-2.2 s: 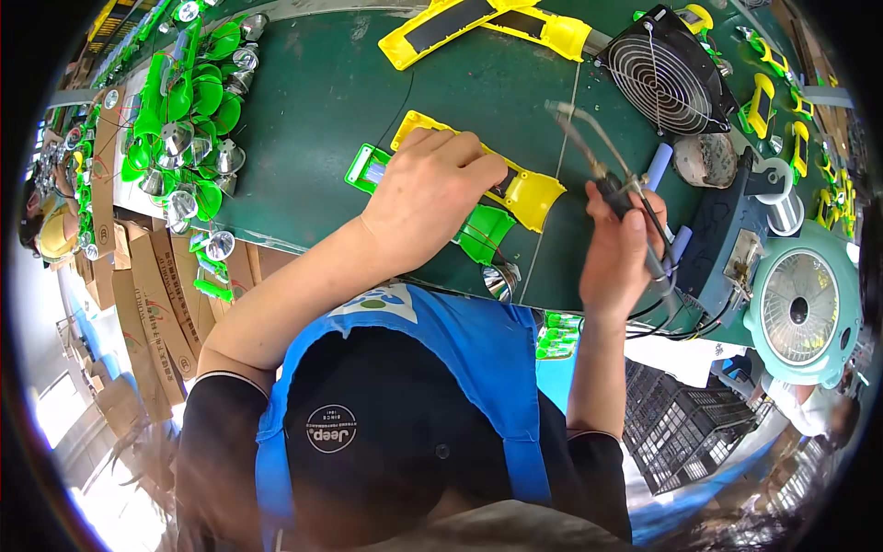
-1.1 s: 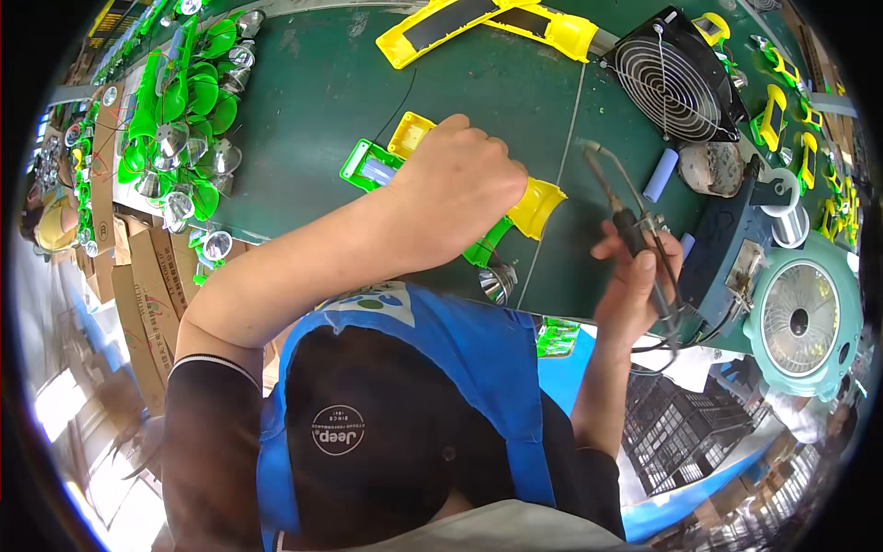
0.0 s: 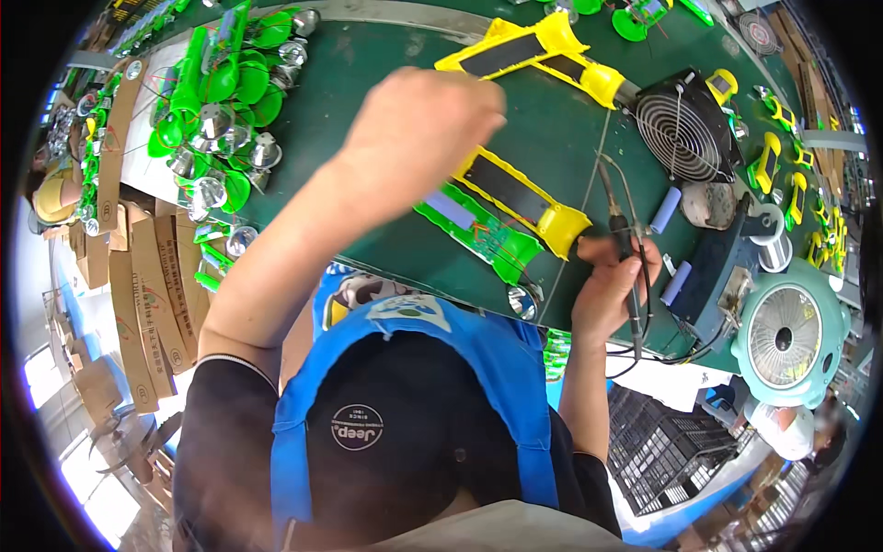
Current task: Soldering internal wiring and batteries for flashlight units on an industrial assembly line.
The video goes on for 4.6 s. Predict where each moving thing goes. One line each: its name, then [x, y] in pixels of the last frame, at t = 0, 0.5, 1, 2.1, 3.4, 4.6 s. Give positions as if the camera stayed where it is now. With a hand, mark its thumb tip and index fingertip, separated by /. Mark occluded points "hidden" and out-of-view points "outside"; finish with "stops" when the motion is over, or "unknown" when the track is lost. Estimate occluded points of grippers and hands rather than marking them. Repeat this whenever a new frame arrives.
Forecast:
soldering iron: [622, 237] [622, 252] [578, 261] [573, 267] [603, 149] [621, 249]
yellow flashlight cover with solar panel: [510, 195] [510, 195] [510, 195] [510, 195] [506, 206] outside
green flashlight body with battery: [476, 229] [476, 229] [476, 229] [476, 229] [474, 243] outside
yellow flashlight cover with solar panel: [508, 52] [508, 52] [508, 52] [508, 52] [502, 52] [573, 224]
left hand: [490, 136]/[480, 133] [459, 216]/[478, 207] [456, 232]/[464, 231] [464, 231]/[466, 229] [442, 217]/[456, 186] outside
right hand: [637, 261]/[634, 237] [642, 281]/[637, 254] [593, 254]/[587, 246] [590, 263]/[585, 251] [583, 169]/[611, 145] [599, 234]/[623, 226]

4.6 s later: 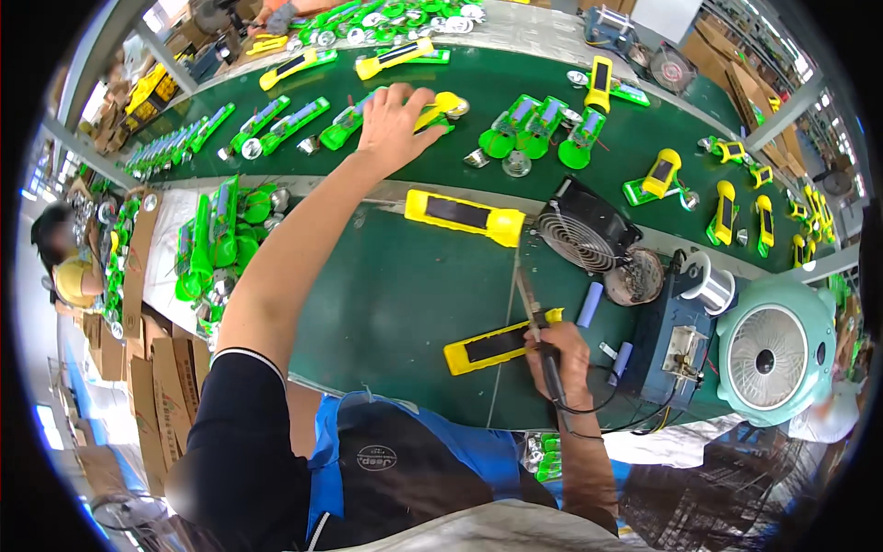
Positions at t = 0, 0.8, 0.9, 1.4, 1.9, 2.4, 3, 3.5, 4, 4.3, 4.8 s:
soldering iron: [546, 353] [532, 341] [529, 340] [538, 340] [539, 336] [556, 338] [607, 350] [619, 340] [561, 360] [513, 357] [499, 364]
yellow flashlight cover with solar panel: [432, 110] [427, 128] stops
green flashlight body with battery: [421, 126] [401, 151] stops
yellow flashlight cover with solar panel: [499, 344] [490, 351] [485, 352] [489, 353] [494, 353] [504, 356] [526, 335] [543, 313] [488, 322] [479, 324] [466, 328]
green flashlight body with battery: [508, 126] [469, 122] [458, 117] [487, 120] [526, 124] [507, 99] [231, 460] [245, 448] hidden hidden hidden
green flashlight body with battery: [541, 127] [541, 127] [541, 127] [541, 127] [541, 127] [531, 112] [233, 451] [246, 431] hidden hidden hidden
green flashlight body with battery: [581, 139] [581, 139] [581, 139] [581, 139] [581, 139] [581, 139] [581, 139] [581, 139] [581, 139] [581, 139] [611, 151]
left hand: [438, 129]/[435, 101] [520, 144]/[502, 107] [506, 141]/[493, 108] [521, 104]/[496, 110] [552, 134]/[527, 101] [526, 139]/[505, 82] [233, 441]/[212, 451] [241, 430]/[227, 438] [188, 393]/[177, 393] [285, 178]/[285, 151] [618, 166]/[622, 157]
right hand: [527, 345]/[541, 335] [513, 345]/[533, 327] [515, 338]/[532, 323] [515, 345]/[534, 326] [524, 340]/[540, 322] [538, 340]/[553, 319] [579, 306]/[593, 284] [597, 304]/[599, 299] [545, 345]/[555, 333] [500, 358]/[508, 345] [489, 363]/[495, 344]

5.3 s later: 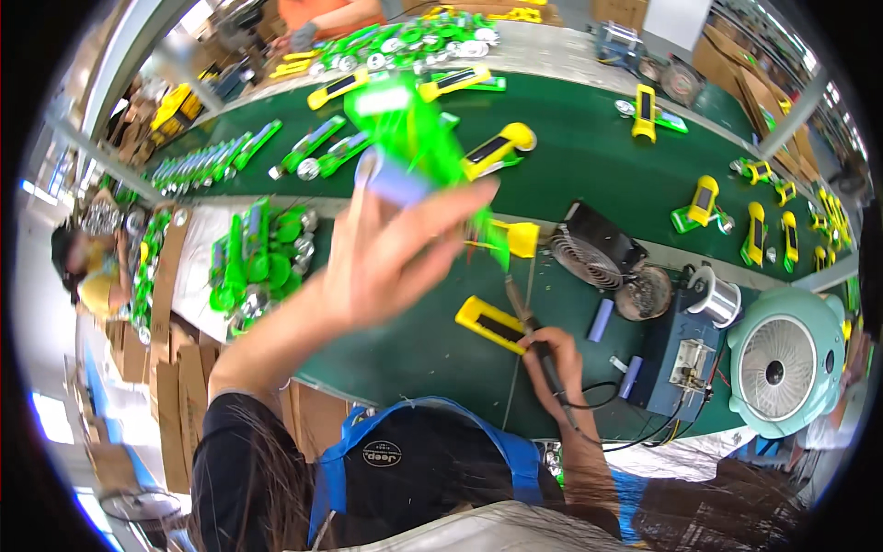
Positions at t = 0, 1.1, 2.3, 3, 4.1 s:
soldering iron: [541, 351] [547, 382] [507, 388] [504, 390] [553, 354]
yellow flashlight cover with solar panel: [498, 326] [474, 301] stops
green flashlight body with battery: [421, 152] [434, 347] [427, 342] stops
left hand: [450, 232]/[485, 189] [433, 320]/[430, 311] [429, 346]/[431, 340] [430, 347]/[429, 342] [451, 340]/[451, 330]
right hand: [527, 352]/[536, 335] [568, 392]/[563, 381] [512, 388]/[525, 383] [502, 395]/[520, 387] [544, 371]/[566, 355]

